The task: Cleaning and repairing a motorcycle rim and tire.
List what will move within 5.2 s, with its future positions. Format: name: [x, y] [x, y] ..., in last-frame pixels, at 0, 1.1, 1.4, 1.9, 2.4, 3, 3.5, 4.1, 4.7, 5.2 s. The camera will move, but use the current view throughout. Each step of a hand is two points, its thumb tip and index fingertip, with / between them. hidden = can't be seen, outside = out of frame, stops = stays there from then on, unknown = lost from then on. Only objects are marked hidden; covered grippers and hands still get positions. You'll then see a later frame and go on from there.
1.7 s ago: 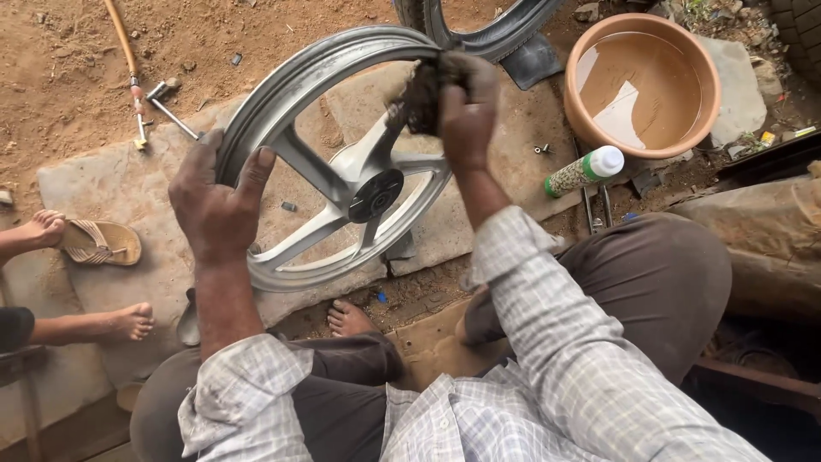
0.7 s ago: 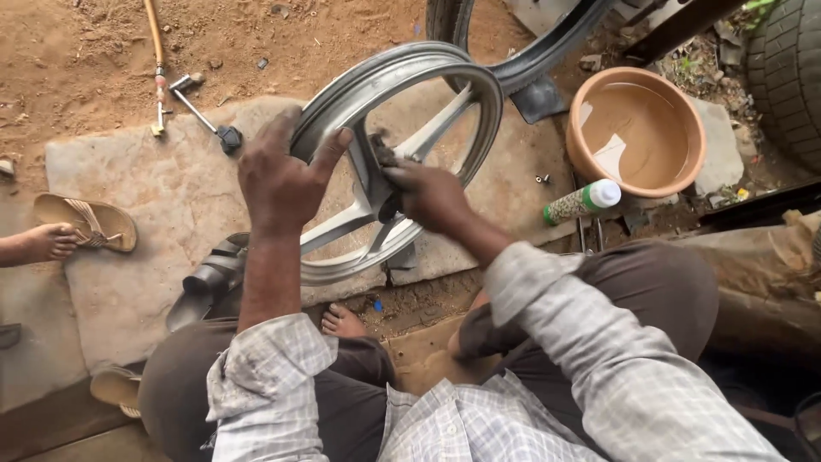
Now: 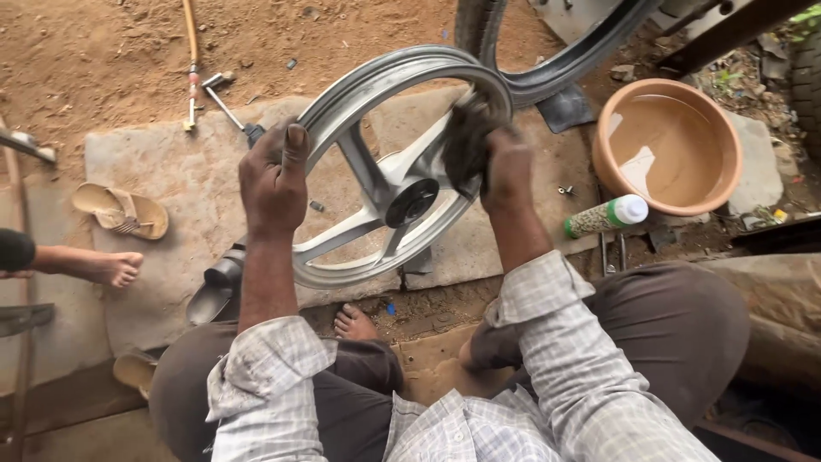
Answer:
silver five-spoke motorcycle rim: [391, 169] [377, 165] [361, 168] [372, 166] [370, 170] [371, 172] [369, 178] [376, 187] stops
dark dirty cleaning rag: [467, 144] [309, 247] [398, 263] [431, 80] [388, 278] [368, 272] [406, 262] [345, 281] [314, 280] [398, 231]
left hand: [299, 129]/[296, 121] [284, 135]/[278, 112] [299, 135]/[256, 124] [302, 160]/[259, 131] [295, 160]/[253, 135] [303, 150]/[271, 126] [302, 155]/[278, 147] [325, 160]/[301, 146] [343, 154]/[307, 146] [361, 160]/[324, 139]
right hand: [486, 136]/[483, 122] [316, 257]/[317, 231] [392, 271]/[398, 263] [439, 77]/[448, 58] [389, 273]/[385, 268] [358, 252]/[364, 256] [411, 243]/[415, 251] [340, 281]/[338, 264] [317, 283]/[317, 271] [369, 282]/[377, 283]

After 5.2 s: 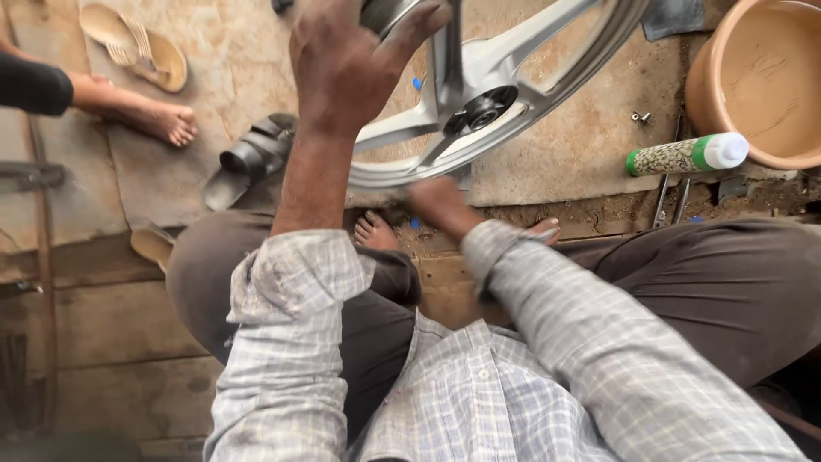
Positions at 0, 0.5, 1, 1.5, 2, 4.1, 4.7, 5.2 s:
silver five-spoke motorcycle rim: [462, 77] [482, 82] [491, 123] [446, 82] [413, 68] hidden [399, 59] [395, 55]
dark dirty cleaning rag: [459, 141] [687, 50] [577, 122] [487, 56] [504, 76] [369, 198] [386, 190] [376, 190]
left hand: [447, 29]/outside [467, 64]/outside [523, 33]/outside [501, 41]/outside outside unknown
right hand: [402, 197]/[411, 199] [670, 54]/[674, 36] [545, 105]/[552, 97] [511, 14]/outside [537, 54]/[518, 50] [374, 208]/[366, 200] [394, 169]/[401, 167] [379, 182]/[386, 178]

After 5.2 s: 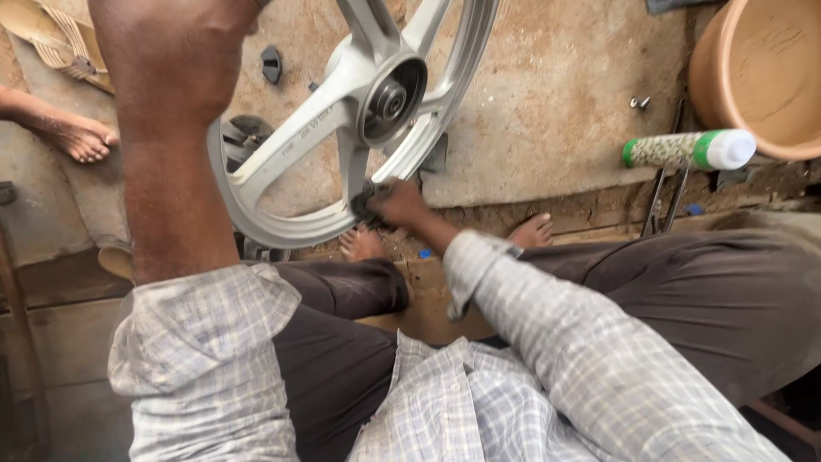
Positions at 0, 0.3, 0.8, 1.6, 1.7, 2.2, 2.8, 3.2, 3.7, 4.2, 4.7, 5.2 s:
silver five-spoke motorcycle rim: [366, 87] [360, 79] [359, 76] [381, 81] [376, 85] [382, 92] [378, 93] [380, 102] [377, 104] [376, 114] stops
dark dirty cleaning rag: [369, 204] [461, 82] [447, 109] outside [279, 111] [290, 209] [334, 165] [324, 205] [317, 213] [331, 196] [384, 191] [374, 230]
left hand: [260, 0]/outside outside outside outside outside outside [344, 7]/outside [362, 6]/outside outside [322, 3]/outside outside outside
right hand: [372, 196]/[380, 191] [457, 64]/[469, 63] [457, 93]/[466, 74] outside [296, 81]/[284, 16] [307, 209]/[308, 178] [348, 175]/[341, 139] [347, 210]/[333, 190] [310, 231]/[309, 201] [347, 218]/[329, 202] [378, 196]/[386, 173] [383, 226]/[379, 206]

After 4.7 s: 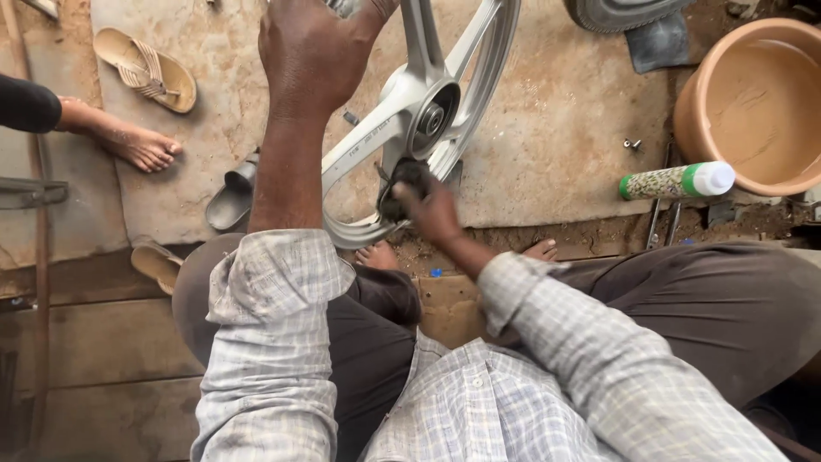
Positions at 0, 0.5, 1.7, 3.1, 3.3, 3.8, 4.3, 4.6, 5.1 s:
silver five-spoke motorcycle rim: [413, 100] [416, 96] [423, 55] [430, 63] [431, 58] [428, 75] [428, 81] [423, 81] [418, 95]
dark dirty cleaning rag: [404, 189] [391, 229] [466, 125] [478, 66] [504, 23] [487, 49] [433, 4] [439, 62] [491, 148]
left hand: [396, 2]/outside [398, 1]/outside outside outside outside outside [402, 7]/outside [392, 3]/outside [398, 20]/outside
right hand: [400, 191]/[407, 174] [399, 225]/[396, 207] [473, 143]/[465, 123] [487, 37]/[492, 33] [500, 18]/[507, 14] [487, 42]/[495, 29] [428, 11]/outside [428, 71]/[430, 32] [465, 102]/[487, 114]

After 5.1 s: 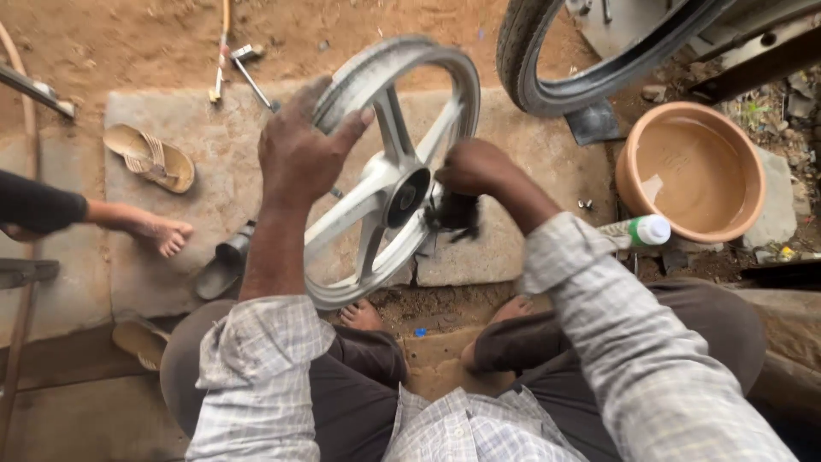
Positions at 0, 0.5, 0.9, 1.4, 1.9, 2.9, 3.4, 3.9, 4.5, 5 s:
silver five-spoke motorcycle rim: [387, 173] [426, 170] [419, 183] [476, 175] [529, 172] [480, 154] [436, 188] [449, 201] [447, 195] [447, 191]
dark dirty cleaning rag: [455, 212] [381, 286] [388, 257] [488, 209] [576, 197] [523, 171] [518, 174] [588, 200] [488, 236] [487, 198]
small dark rubber pad: [427, 244] [427, 244] [427, 244] [427, 244] [396, 238] [427, 229] hidden hidden hidden hidden
left hand: [368, 117]/[323, 83] [434, 156]/[387, 89] [407, 180]/[365, 82] [357, 194]/[332, 187] [385, 239]/[350, 204] [371, 148]/[375, 126] [437, 186]/[401, 142] [449, 157]/[406, 120] [432, 132]/[396, 101] [452, 131]/[419, 93]
right hand: [430, 174]/[450, 182] [352, 260]/[354, 226] [375, 213]/[376, 185] [511, 147]/[518, 137] [611, 121]/[597, 108] [587, 95]/[582, 101] [580, 110]/[569, 113] [658, 173]/[626, 166] [487, 209]/[498, 198] [479, 199]/[489, 185]

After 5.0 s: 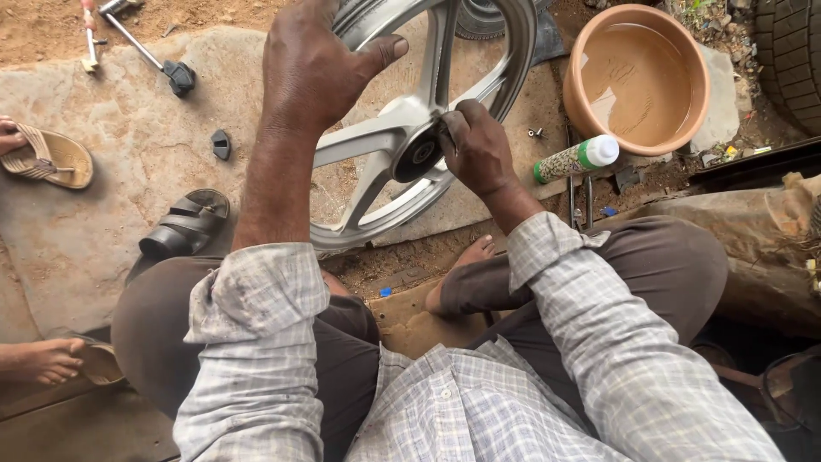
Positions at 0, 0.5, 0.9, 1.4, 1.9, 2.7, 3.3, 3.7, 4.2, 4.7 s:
dark dirty cleaning rag: [448, 132] [426, 197] [397, 215] [453, 158] [425, 137] [438, 144] [397, 161] [426, 152] [403, 156] [411, 134]
left hand: [406, 49]/[362, 7] [399, 55]/[355, 16] [396, 59]/[355, 19] [395, 57]/[344, 13] [406, 62]/[358, 22] [405, 61]/[360, 16] [404, 64]/[356, 19] [402, 69]/[344, 24] [391, 62]/[330, 17] [389, 56]/[334, 18]
right hand: [439, 135]/[449, 117] [430, 155]/[431, 166] [404, 182]/[395, 193] [478, 120]/[467, 125] [420, 136]/[426, 138] [431, 130]/[434, 124] [395, 181]/[392, 174] [425, 138]/[428, 135] [396, 162]/[399, 149] [421, 131]/[419, 121]

